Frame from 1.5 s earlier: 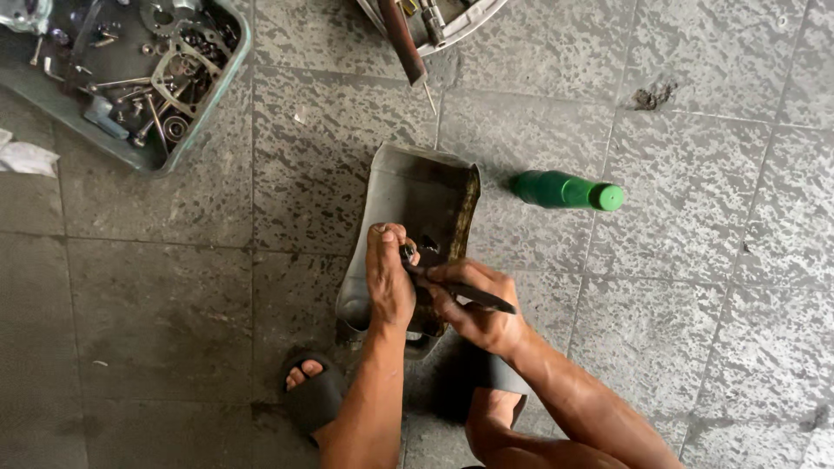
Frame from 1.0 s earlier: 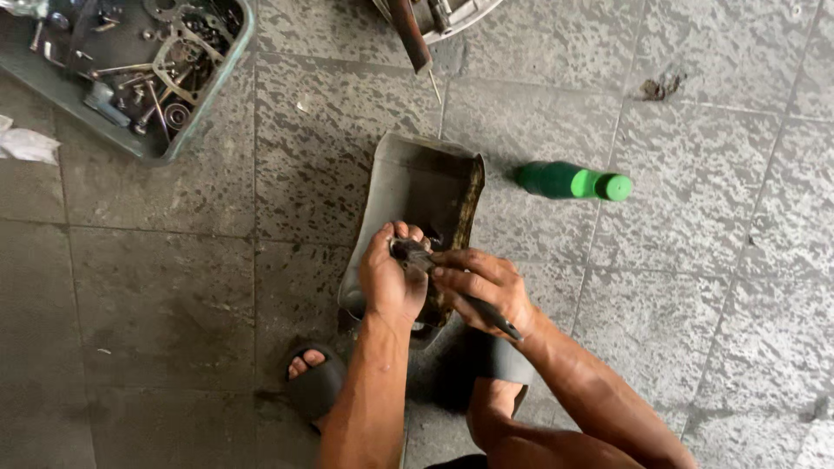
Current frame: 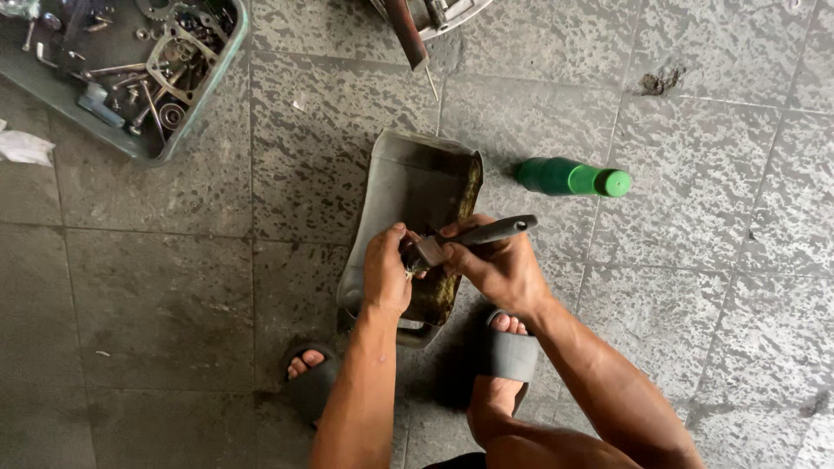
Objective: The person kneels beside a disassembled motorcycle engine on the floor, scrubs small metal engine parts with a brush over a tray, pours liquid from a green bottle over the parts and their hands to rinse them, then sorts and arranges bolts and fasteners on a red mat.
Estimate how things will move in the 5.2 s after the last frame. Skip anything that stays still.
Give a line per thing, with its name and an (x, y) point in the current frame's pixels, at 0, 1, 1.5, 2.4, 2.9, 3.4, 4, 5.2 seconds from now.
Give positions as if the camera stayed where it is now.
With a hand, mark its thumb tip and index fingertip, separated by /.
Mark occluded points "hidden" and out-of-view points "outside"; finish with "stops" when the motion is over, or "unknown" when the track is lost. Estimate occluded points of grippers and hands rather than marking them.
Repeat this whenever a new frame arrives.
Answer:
black-handled brush: (472, 237) (455, 304) (493, 238) (479, 261) (480, 233) (448, 221) (436, 219) (436, 219)
green plastic bottle: (569, 177) (569, 177) (569, 177) (569, 177) (569, 177) (569, 177) (547, 174) (555, 243)
small flanged metal engine part: (410, 258) (403, 254) (419, 245) (415, 242) (412, 237) (401, 234) (413, 219) (420, 228)
left hand: (397, 225)/(410, 237) (391, 224)/(399, 239) (399, 227)/(414, 239) (386, 219)/(414, 230) (395, 220)/(416, 230) (385, 224)/(394, 224) (396, 210)/(419, 208) (406, 217)/(427, 210)
right hand: (449, 253)/(446, 239) (445, 314)/(428, 293) (464, 250)/(464, 237) (456, 261)/(461, 247) (454, 233)/(458, 218) (453, 235)/(461, 210) (576, 146)/(537, 147) (559, 263)/(585, 213)

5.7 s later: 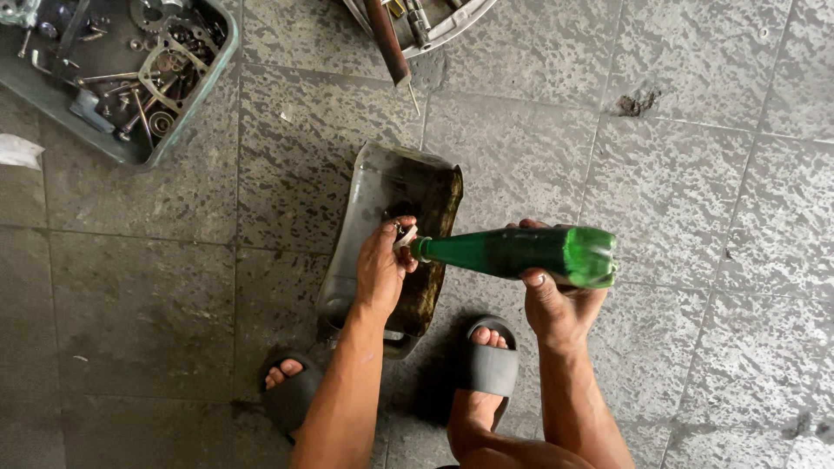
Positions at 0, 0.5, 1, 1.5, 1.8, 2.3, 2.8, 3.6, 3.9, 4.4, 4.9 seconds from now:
green plastic bottle: (519, 253) (524, 247) (507, 255) (515, 273) (511, 282) (520, 279) (523, 304) (536, 279) (542, 277) (533, 269) (508, 229)
small flanged metal engine part: (405, 236) (402, 232) (391, 244) (379, 256) (372, 264) stops
left hand: (388, 225)/(409, 222) (387, 223)/(404, 229) (404, 245)/(402, 251) (390, 199)/(393, 221) (392, 202)/(394, 224) (376, 207)/(399, 209) (355, 209)/(388, 209) (367, 215)/(396, 197) (378, 218)/(400, 217) (419, 209)/(417, 237) (415, 215)/(435, 232)
right hand: (531, 276)/(560, 228) (538, 274)/(564, 223) (523, 276)/(547, 227) (515, 308)/(560, 257) (511, 322)/(555, 265) (517, 313)/(563, 266) (524, 344)/(559, 288) (530, 309)/(574, 271) (545, 303)/(585, 264) (556, 292)/(580, 250) (556, 223)/(538, 217)

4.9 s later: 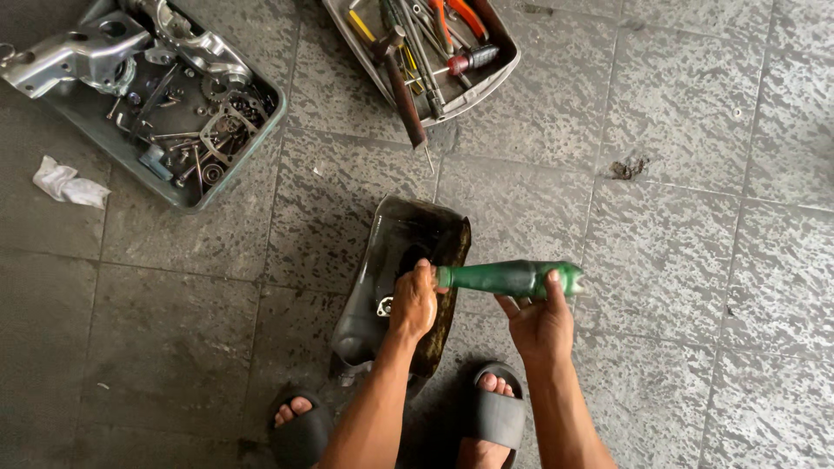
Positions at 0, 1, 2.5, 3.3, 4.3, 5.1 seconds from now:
green plastic bottle: (511, 278) (348, 251) (353, 307) (364, 314) (370, 330) (320, 306)
left hand: (426, 263)/(444, 280) (370, 244)/(358, 231) (395, 297)/(361, 263) (399, 308)/(362, 274) (406, 328)/(379, 292) (350, 302)/(315, 278)
right hand: (556, 275)/(540, 269) (402, 242)/(388, 247) (422, 219)/(401, 251) (418, 229)/(423, 247) (453, 217)/(386, 223) (439, 243)/(403, 241)

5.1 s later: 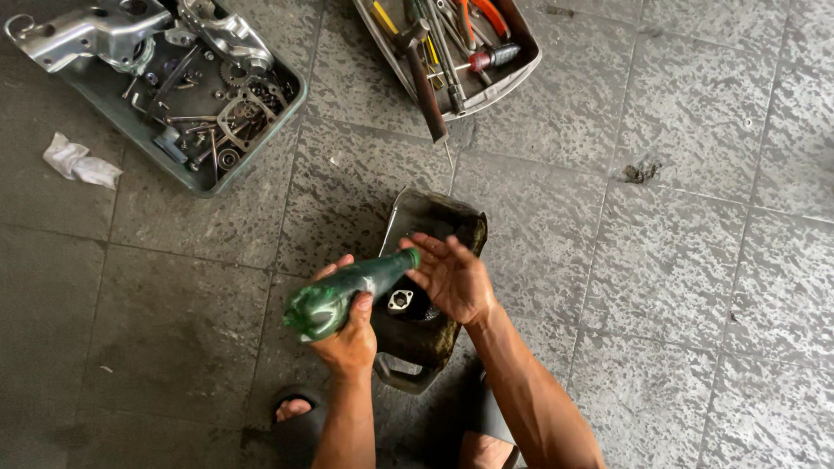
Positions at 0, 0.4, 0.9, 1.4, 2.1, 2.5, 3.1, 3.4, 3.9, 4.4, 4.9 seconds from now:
green plastic bottle: (349, 290) (334, 266) (319, 241) stops
left hand: (368, 292)/(332, 267) (311, 258)/(322, 257) (308, 216)/(340, 220) (357, 264)/(393, 260) (417, 243)/(436, 216) (457, 261)/(443, 221) (459, 296)/(469, 294) (401, 241)/(411, 243) (409, 250)/(415, 252) (406, 257)/(425, 258) (343, 262)/(323, 252)
right hand: (453, 239)/(416, 235) (428, 236)/(436, 262) (446, 216)/(451, 248) (442, 228)/(439, 255) (449, 253)/(409, 269) (458, 249)/(437, 242) (460, 245)/(444, 257) (446, 268)/(422, 262) (411, 301)/(407, 254) (454, 255)/(448, 239) (427, 269)/(426, 253)

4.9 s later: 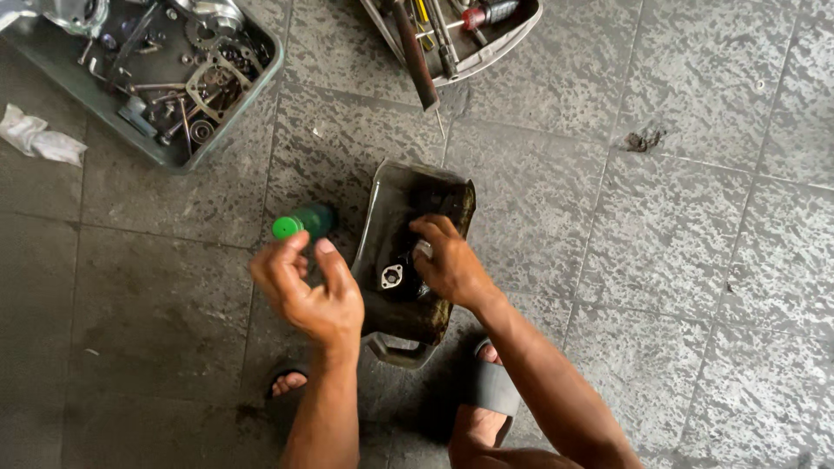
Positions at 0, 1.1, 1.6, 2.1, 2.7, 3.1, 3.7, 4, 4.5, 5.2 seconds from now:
green plastic bottle: (304, 223) (513, 324) (503, 320) (510, 313) (508, 321) (517, 244) (445, 225) (354, 205) (365, 281) (359, 233)
left hand: (327, 241)/(304, 231) (409, 189)/(426, 187) (430, 204)/(415, 214) (401, 205)/(402, 223) (405, 201)/(413, 220) (428, 212)/(426, 238) (412, 176)/(404, 217) (345, 190)/(336, 177) (383, 284)/(346, 252) (394, 233)/(359, 209)
right hand: (418, 245)/(416, 228) (513, 349)/(545, 302) (489, 354)/(526, 305) (492, 341)/(527, 295) (499, 356)/(532, 304) (560, 240)/(543, 236) (453, 202)/(428, 208) (421, 202)/(402, 206) (418, 182)/(404, 183) (384, 246)/(378, 229)

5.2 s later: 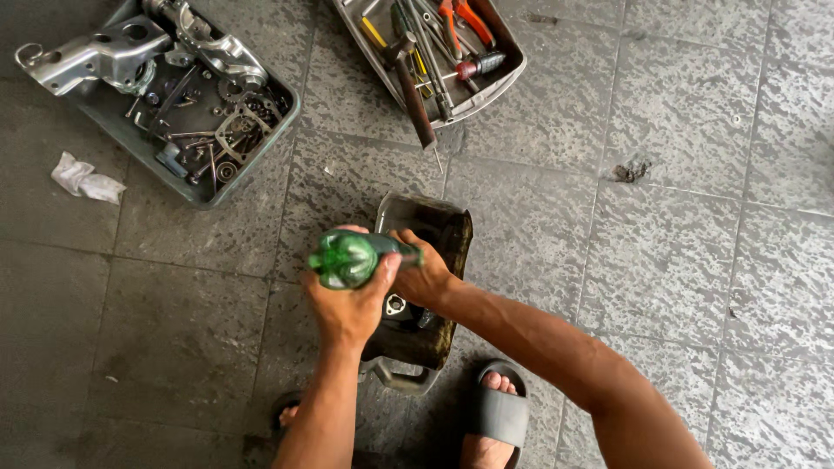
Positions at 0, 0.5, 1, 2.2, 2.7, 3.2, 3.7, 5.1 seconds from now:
green plastic bottle: (361, 258) (323, 267) (341, 249) (304, 228) (257, 222) (385, 244) (518, 300) (529, 284)
small flanged metal engine part: (395, 304) (395, 304) (395, 304) (382, 309) (338, 330) (384, 300) (423, 279) (417, 264)
left hand: (393, 258)/(362, 238) (289, 261)/(298, 264) (297, 254)/(339, 261) (380, 317)/(382, 296) (332, 342)/(344, 318) (375, 298)/(390, 286) (411, 274)/(426, 265) (426, 276)/(409, 255)
right hand: (388, 276)/(382, 260) (412, 222)/(424, 247) (372, 263)/(370, 236) (353, 204)/(352, 240) (295, 247)/(284, 192) (430, 269)/(407, 215) (551, 336)/(538, 276) (501, 291)/(532, 262)

